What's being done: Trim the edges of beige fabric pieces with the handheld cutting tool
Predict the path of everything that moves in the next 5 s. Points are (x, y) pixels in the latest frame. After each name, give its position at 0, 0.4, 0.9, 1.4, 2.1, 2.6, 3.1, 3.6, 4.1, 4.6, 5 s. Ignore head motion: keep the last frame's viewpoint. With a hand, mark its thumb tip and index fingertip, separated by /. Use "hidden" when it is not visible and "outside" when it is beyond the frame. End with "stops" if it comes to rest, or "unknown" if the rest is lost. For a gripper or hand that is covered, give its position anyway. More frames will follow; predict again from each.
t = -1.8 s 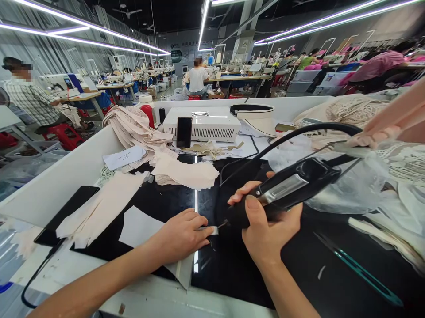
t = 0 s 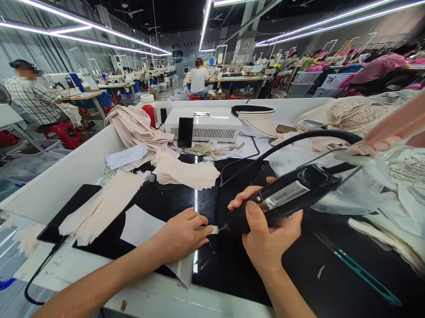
black handheld cutting tool: (286, 195) (285, 193) (277, 190) (279, 191) (282, 192) (282, 193) (282, 193) (277, 190) (265, 189) (273, 190) (273, 198)
left hand: (206, 238)/(210, 230) (206, 238)/(210, 230) (204, 239)/(209, 231) (200, 240)/(201, 238) (193, 237)/(208, 237) (193, 235)/(204, 239) (191, 236)/(209, 236) (192, 235)/(208, 236) (195, 236)/(210, 237) (191, 236)/(209, 237) (192, 237)/(207, 238)
right hand: (242, 193)/(265, 182) (241, 189)/(262, 179) (236, 189)/(255, 189) (236, 188)/(259, 180) (236, 190)/(261, 182) (238, 190)/(261, 181) (238, 190)/(263, 181) (235, 187)/(256, 179) (228, 188)/(246, 184) (233, 187)/(254, 180) (234, 196)/(253, 183)

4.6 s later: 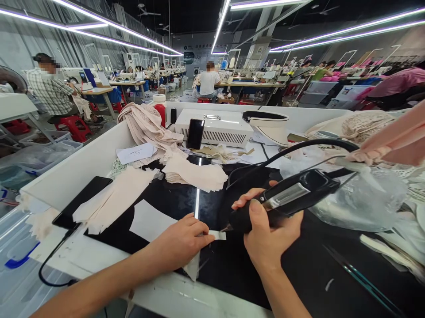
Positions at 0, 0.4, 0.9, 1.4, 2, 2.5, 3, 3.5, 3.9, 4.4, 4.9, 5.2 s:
black handheld cutting tool: (287, 198) (287, 205) (294, 210) (294, 213) (304, 231) (310, 237) (307, 233) (306, 234) (304, 236) (302, 236) stops
pale beige fabric piece: (163, 225) (163, 226) (163, 227) (162, 228) (168, 228) (168, 226) (170, 227) (170, 227) (169, 224) (169, 224) (171, 227) (172, 228)
left hand: (194, 237)/(212, 239) (196, 237)/(210, 240) (194, 240)/(209, 242) (194, 239)/(208, 240) (178, 251)/(197, 248) (207, 267)/(207, 243) (213, 283)/(210, 247) (209, 281)/(210, 249) (200, 274)/(203, 248) (201, 275)/(202, 247) (208, 287)/(207, 250) (214, 295)/(210, 251)
right hand: (245, 191)/(266, 187) (247, 200)/(265, 189) (249, 201)/(268, 192) (247, 204)/(267, 196) (248, 214)/(279, 208) (249, 218)/(281, 213) (248, 215)/(277, 209) (249, 218)/(279, 211) (250, 219)/(278, 211) (249, 219)/(277, 209) stops

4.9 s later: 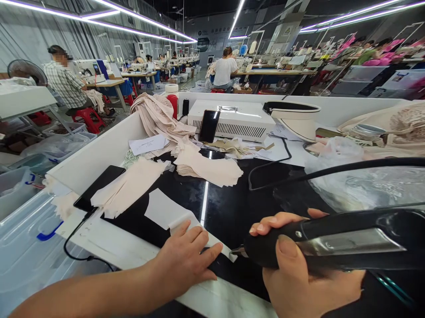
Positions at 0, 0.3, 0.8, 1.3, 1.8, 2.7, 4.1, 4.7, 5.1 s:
black handheld cutting tool: (336, 242) (333, 242) (309, 217) (308, 214) (303, 217) (289, 228) (289, 207) (329, 255) (316, 246)
pale beige fabric piece: (181, 218) (182, 219) (183, 221) (184, 221) (186, 222) (185, 219) (191, 223) (188, 222) (187, 222)
left hand: (216, 278)/(217, 244) (222, 287)/(220, 245) (222, 288)/(219, 247) (221, 287)/(220, 248) (216, 276)/(219, 246) (214, 283)/(215, 247) (191, 242)/(206, 243) (201, 229)/(202, 230) (199, 231)/(201, 230)
right hand: (271, 220)/(304, 212) (269, 219)/(303, 212) (254, 203)/(282, 193) (253, 201)/(279, 191) (244, 202)/(274, 195) (249, 208)/(280, 199) (244, 194)/(274, 185) (278, 231)/(308, 216) (267, 224)/(302, 213)

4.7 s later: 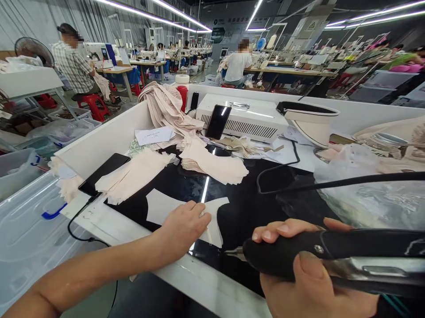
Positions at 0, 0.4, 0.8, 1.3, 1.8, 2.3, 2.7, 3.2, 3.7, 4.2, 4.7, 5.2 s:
black handheld cutting tool: (340, 261) (328, 250) (326, 251) (327, 250) (326, 249) (323, 245) (324, 246) (322, 247) (314, 251) (304, 224) (298, 208) (298, 220)
pale beige fabric piece: (189, 216) (187, 215) (184, 217) (185, 217) (185, 216) (185, 217) (185, 217) (184, 215) (185, 214) (187, 215) (187, 215) (185, 231)
left hand: (201, 223)/(202, 224) (198, 224)/(200, 224) (199, 228)/(200, 234) (207, 242)/(209, 248) (206, 239)/(211, 243) (207, 241)/(212, 244) (206, 241)/(211, 244) (206, 240)/(207, 241) (206, 243)/(209, 240) (206, 244)/(211, 241) (205, 247)/(212, 242) (215, 268)/(216, 245)
right hand: (286, 232)/(320, 220) (276, 224)/(314, 216) (277, 227)/(311, 218) (274, 223)/(309, 216) (278, 225)/(312, 217) (272, 221)/(305, 213) (271, 224)/(304, 214) (266, 219)/(302, 214) (268, 223)/(305, 216) (264, 204)/(296, 196) (255, 193)/(285, 189) (252, 200)/(285, 195)

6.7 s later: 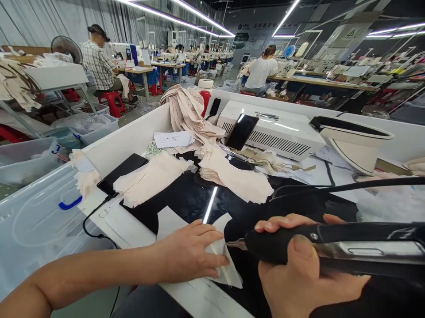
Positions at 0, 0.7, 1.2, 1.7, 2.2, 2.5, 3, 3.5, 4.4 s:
black handheld cutting tool: (337, 248) (391, 274) hidden hidden hidden (379, 234) (423, 250) hidden hidden
pale beige fabric piece: (199, 244) (217, 262) (214, 264) (211, 262) (213, 263) (212, 263) (205, 254) (207, 250) (219, 231)
left hand: (217, 276)/(223, 260) (204, 234)/(216, 243) (204, 254)/(215, 246) (202, 258)/(212, 246) (204, 259)/(214, 247) (202, 258)/(214, 247) (197, 226)/(214, 233) (201, 230)/(199, 242) (226, 206)/(221, 217)
right hand: (287, 217)/(325, 217) (288, 229)/(321, 227) (279, 229)/(314, 230) (263, 216)/(295, 221) (258, 208)/(282, 213) (254, 204)/(283, 209) (253, 204)/(269, 204) (280, 270)/(276, 255) (223, 211)/(214, 211)

